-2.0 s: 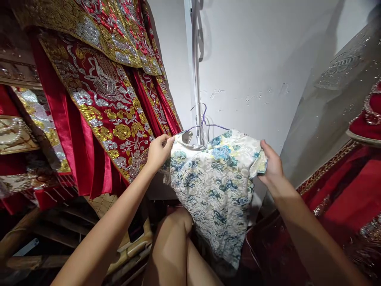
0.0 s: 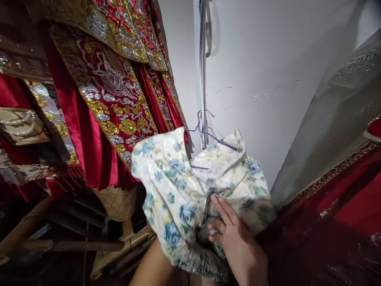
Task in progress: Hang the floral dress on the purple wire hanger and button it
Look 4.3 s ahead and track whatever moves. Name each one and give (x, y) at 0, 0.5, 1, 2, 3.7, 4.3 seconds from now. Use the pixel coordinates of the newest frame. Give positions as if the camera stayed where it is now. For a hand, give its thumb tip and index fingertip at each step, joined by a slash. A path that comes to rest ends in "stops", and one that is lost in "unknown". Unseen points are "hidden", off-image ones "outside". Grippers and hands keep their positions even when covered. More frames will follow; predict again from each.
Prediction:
white and blue floral dress: (193, 203) (199, 193) (194, 193) (207, 183) (212, 194) (203, 223)
right hand: (241, 222)/(221, 201) (211, 218)/(212, 204) (205, 205)/(215, 218) (205, 180)/(203, 188) (215, 209)/(216, 221) (209, 194)/(203, 204)

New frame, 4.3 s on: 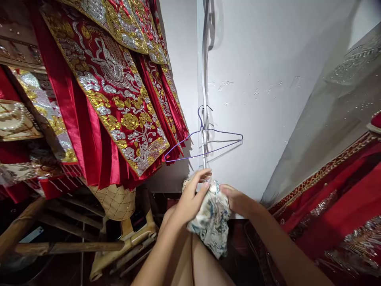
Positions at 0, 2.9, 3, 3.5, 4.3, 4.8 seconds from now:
white and blue floral dress: (211, 216) (229, 168) (231, 167) (180, 227) (201, 176) (196, 177)
purple wire hanger: (204, 137) (207, 117) (207, 116) (173, 173) (202, 127) (203, 132)
left hand: (211, 185)/(217, 178) (183, 133)/(183, 142) (183, 135)/(182, 143) (197, 145)/(198, 152) (194, 193)/(191, 184) (190, 208)/(187, 201)
right hand: (217, 188)/(210, 198) (279, 116)/(264, 116) (276, 120)/(258, 120) (209, 191)/(203, 161) (231, 155)/(235, 138) (204, 206)/(203, 205)

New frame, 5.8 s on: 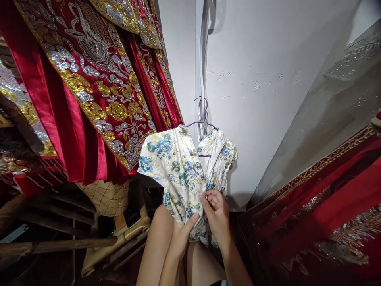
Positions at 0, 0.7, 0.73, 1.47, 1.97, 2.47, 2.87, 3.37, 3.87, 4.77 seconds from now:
white and blue floral dress: (189, 176) (189, 179) (189, 178) (187, 186) (191, 183) (201, 180) (213, 177) (213, 172) (208, 176) (217, 186)
left hand: (196, 212)/(187, 196) (194, 210)/(185, 195) (195, 211)/(186, 196) (188, 214)/(181, 199) (186, 210)/(175, 193) (182, 197)/(168, 190) (209, 160)/(205, 155) (207, 160)/(208, 161) (206, 134)/(208, 139) (177, 172)/(177, 175)
right hand: (203, 196)/(206, 197) (214, 194)/(211, 197) (214, 194)/(212, 197) (207, 147)/(207, 148) (211, 126)/(210, 127) (216, 138)/(215, 140) (213, 159)/(212, 160) (210, 134)/(210, 136) (211, 143)/(211, 145) (225, 192)/(225, 198)

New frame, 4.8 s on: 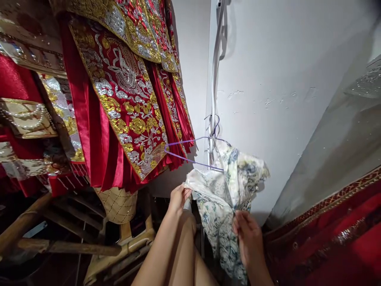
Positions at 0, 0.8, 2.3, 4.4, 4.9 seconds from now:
white and blue floral dress: (226, 203) (219, 250) (217, 198) (166, 221) (207, 193)
purple wire hanger: (207, 145) (207, 145) (220, 145) hidden hidden
left hand: (186, 183)/(185, 186) (217, 210)/(217, 213) (184, 153)/(193, 147) unknown

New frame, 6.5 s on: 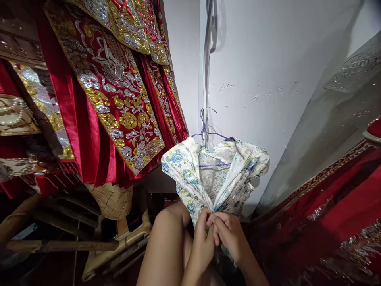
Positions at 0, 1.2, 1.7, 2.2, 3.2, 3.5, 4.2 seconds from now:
white and blue floral dress: (211, 184) (204, 183) (211, 185) (201, 175) (213, 214) (220, 229) (196, 192)
left hand: (216, 221)/(215, 215) (211, 237)/(208, 237) (206, 157)/(208, 155) (164, 158)/(163, 161) (210, 183)/(210, 157) (200, 225)/(187, 228) (171, 176)/(169, 174)
right hand: (212, 217)/(208, 228) (212, 142)/(209, 149) (210, 157)/(210, 165) (208, 174)/(209, 183) (210, 171)/(203, 188) (229, 220)/(237, 224) (224, 163)/(225, 166)

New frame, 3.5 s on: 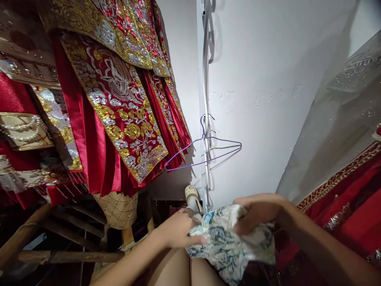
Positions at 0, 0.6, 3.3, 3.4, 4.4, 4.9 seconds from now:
white and blue floral dress: (227, 240) (201, 200) (212, 196) (211, 196) (190, 245) (207, 192)
purple wire hanger: (204, 149) (204, 149) (206, 140) (206, 140) (163, 194) (220, 146)
left hand: (206, 236)/(193, 238) (175, 184)/(173, 182) (160, 167)/(167, 161) (162, 166)/(165, 159) (168, 161)/(180, 179) unknown
right hand: (236, 230)/(245, 235) (228, 169)/(229, 172) (249, 173)/(239, 171) (255, 164)/(242, 163) (213, 230)/(194, 192) (232, 181)/(237, 154)

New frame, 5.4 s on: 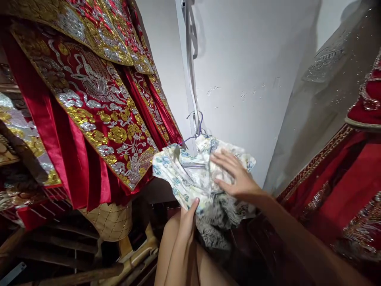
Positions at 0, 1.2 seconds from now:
left hand: (198, 198)/(190, 189) (201, 226)/(193, 209)
right hand: (216, 180)/(209, 159) (217, 220)/(221, 208)

